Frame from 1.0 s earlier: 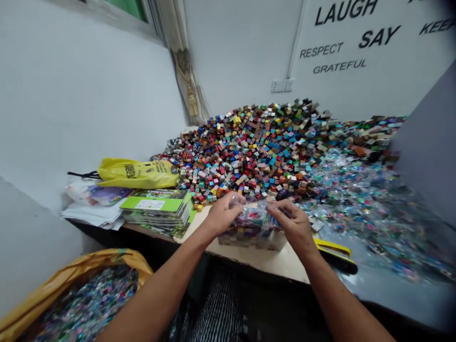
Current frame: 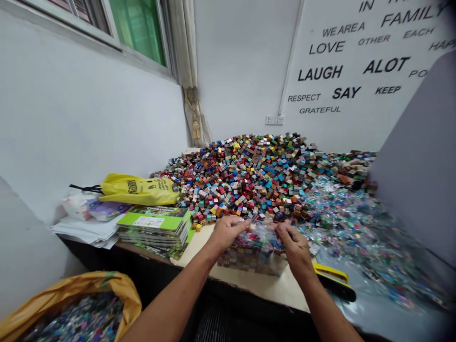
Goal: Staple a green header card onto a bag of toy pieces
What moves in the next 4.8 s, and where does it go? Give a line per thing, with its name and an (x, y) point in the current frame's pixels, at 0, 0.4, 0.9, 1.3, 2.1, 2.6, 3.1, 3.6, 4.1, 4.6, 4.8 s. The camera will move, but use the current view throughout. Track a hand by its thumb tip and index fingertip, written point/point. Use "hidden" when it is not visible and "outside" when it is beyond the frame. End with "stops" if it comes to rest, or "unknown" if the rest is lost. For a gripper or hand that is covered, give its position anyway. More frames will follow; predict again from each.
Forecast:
clear plastic bag of toy blocks: (254, 250) (253, 249) (260, 246) (261, 248) (262, 249) (265, 246) (259, 250) (257, 252) (256, 256) (258, 251) (260, 250)
yellow and black stapler: (333, 281) (333, 281) (333, 281) (325, 270) (260, 205) (261, 196) (267, 210) (251, 217) (250, 225) (257, 222) (272, 215)
left hand: (251, 220)/(251, 233) (257, 234)/(253, 232) (257, 228)/(253, 228) (255, 229)/(254, 229) (257, 231)/(256, 233) (259, 231)/(257, 233) (256, 247)/(259, 246) (256, 243)/(258, 243) (258, 239)/(259, 239) (257, 240)/(261, 237) (255, 239)/(261, 235)
right hand: (277, 226)/(270, 230) (276, 225)/(269, 229) (314, 261)/(309, 242) (337, 282)/(319, 263) (262, 226)/(265, 192) (264, 214)/(270, 185) (271, 225)/(276, 191) (259, 235)/(256, 203) (256, 243)/(252, 210) (260, 239)/(261, 208) (273, 231)/(278, 200)

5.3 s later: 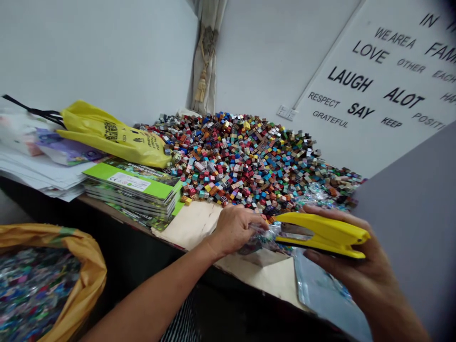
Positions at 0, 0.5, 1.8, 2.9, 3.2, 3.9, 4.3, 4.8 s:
yellow and black stapler: (321, 235) (297, 237) (286, 230) (287, 219) (288, 211) (289, 213) (342, 224) (291, 231)
left hand: (257, 228)/(267, 229) (258, 222)/(261, 225) (268, 222)/(261, 223) (257, 229)/(266, 225) (257, 228)/(265, 225) (259, 239)/(260, 222) (262, 230)/(263, 226) (260, 225)/(254, 225)
right hand: (304, 246)/(319, 213) (282, 249)/(286, 218) (277, 245)/(277, 217) (279, 234)/(281, 200) (281, 227)/(285, 195) (283, 225)/(291, 198) (333, 236)/(353, 207) (279, 246)/(290, 211)

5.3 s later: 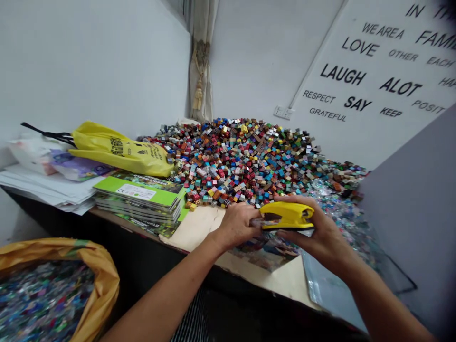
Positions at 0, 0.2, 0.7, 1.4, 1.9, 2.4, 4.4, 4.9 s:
clear plastic bag of toy blocks: (266, 249) (265, 248) (261, 248) (264, 246) (263, 245) stops
yellow and black stapler: (286, 217) (278, 211) (279, 211) (284, 209) (300, 209) (332, 265) hidden hidden
green header card: (139, 188) (139, 188) (139, 188) (139, 188) (139, 188) (139, 188) hidden (150, 193)
left hand: (259, 227)/(257, 226) (257, 225)/(255, 225) (260, 228)/(262, 211) (274, 231)/(271, 212) (271, 236)/(268, 205) (270, 210)/(264, 212) unknown
right hand: (278, 231)/(282, 201) (271, 223)/(274, 199) (266, 225)/(272, 204) (270, 221)/(274, 202) (281, 212)/(288, 196) (322, 264)/(321, 253) unknown

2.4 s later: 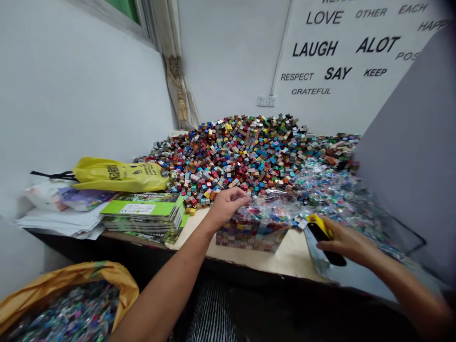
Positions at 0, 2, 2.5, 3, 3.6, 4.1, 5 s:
yellow and black stapler: (326, 238) hidden hidden (314, 248) stops
green header card: (141, 206) hidden (148, 208) (243, 296) (287, 304) (286, 166) (266, 216)

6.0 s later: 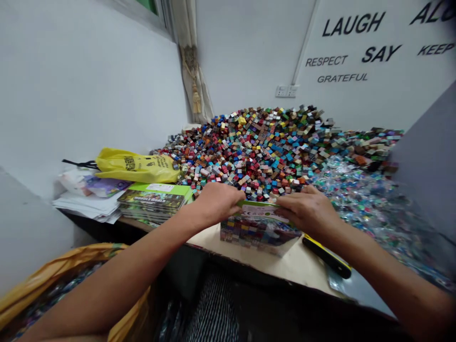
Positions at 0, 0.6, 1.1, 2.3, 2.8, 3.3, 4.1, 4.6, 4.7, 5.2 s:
green header card: (259, 209) (254, 204) (250, 205) (254, 204) (267, 207) (269, 208) (271, 204) stops
left hand: (237, 205)/(236, 205) (232, 207)/(230, 180) (229, 224)/(228, 197) (236, 204)/(239, 203) (245, 201)/(246, 203) (248, 202)/(251, 201) (258, 204)/(261, 203) (265, 203)/(267, 203) stops
right hand: (276, 208)/(282, 213) (274, 209)/(273, 209) (267, 209)/(266, 208) (267, 208)/(270, 211) (302, 213)/(296, 213) (305, 217)/(297, 211) (288, 210)/(288, 212) (286, 210)/(283, 209) (284, 209)/(280, 207) (302, 212)/(302, 215)

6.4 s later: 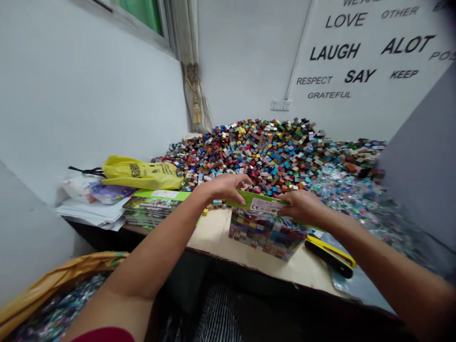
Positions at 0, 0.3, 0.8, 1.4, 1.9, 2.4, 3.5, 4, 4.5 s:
yellow and black stapler: (330, 256) (330, 256) (330, 256) (330, 256) (330, 256) (330, 256) (330, 256) (330, 256) (367, 229)
green header card: (266, 206) (266, 206) (266, 207) (265, 205) (271, 207) (272, 205) (269, 206) (275, 207) (278, 212)
left hand: (246, 208)/(253, 192) (243, 204)/(242, 200) (245, 210)/(244, 200) (246, 205)/(242, 198) (261, 209)/(264, 203) (267, 214)/(268, 208) (261, 206)/(263, 208) stops

